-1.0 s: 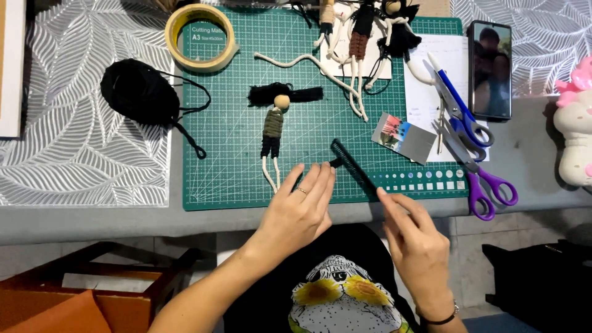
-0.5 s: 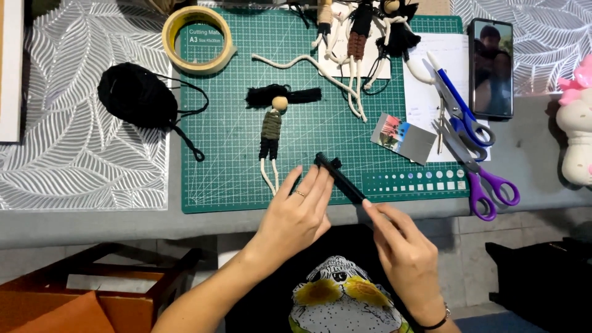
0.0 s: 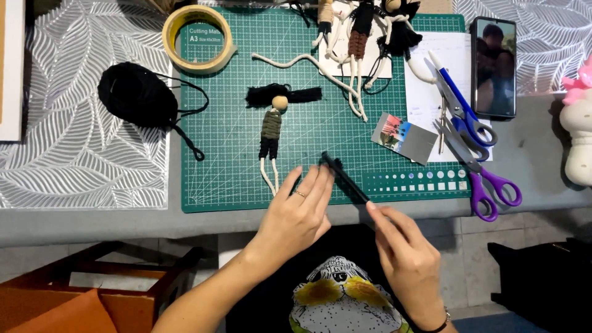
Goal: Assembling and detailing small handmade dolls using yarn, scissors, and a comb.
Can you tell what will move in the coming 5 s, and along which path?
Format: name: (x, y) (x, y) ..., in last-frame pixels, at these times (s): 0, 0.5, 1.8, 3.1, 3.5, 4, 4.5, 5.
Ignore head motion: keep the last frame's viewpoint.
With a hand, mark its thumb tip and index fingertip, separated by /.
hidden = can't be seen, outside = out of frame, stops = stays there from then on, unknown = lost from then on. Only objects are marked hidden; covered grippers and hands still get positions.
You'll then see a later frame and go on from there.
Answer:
black comb: (347, 179) (361, 172) (356, 170) (430, 143) stops
left hand: (325, 211)/(330, 175) (326, 210)/(332, 171) (325, 210)/(332, 170) (313, 210)/(326, 173) stops
right hand: (381, 226)/(370, 205) (389, 222)/(382, 198) (389, 217)/(382, 192) (353, 147)/(357, 145) (342, 159)/(343, 157) (344, 143)/(353, 141) (336, 179)/(326, 159) (335, 199)/(320, 163)

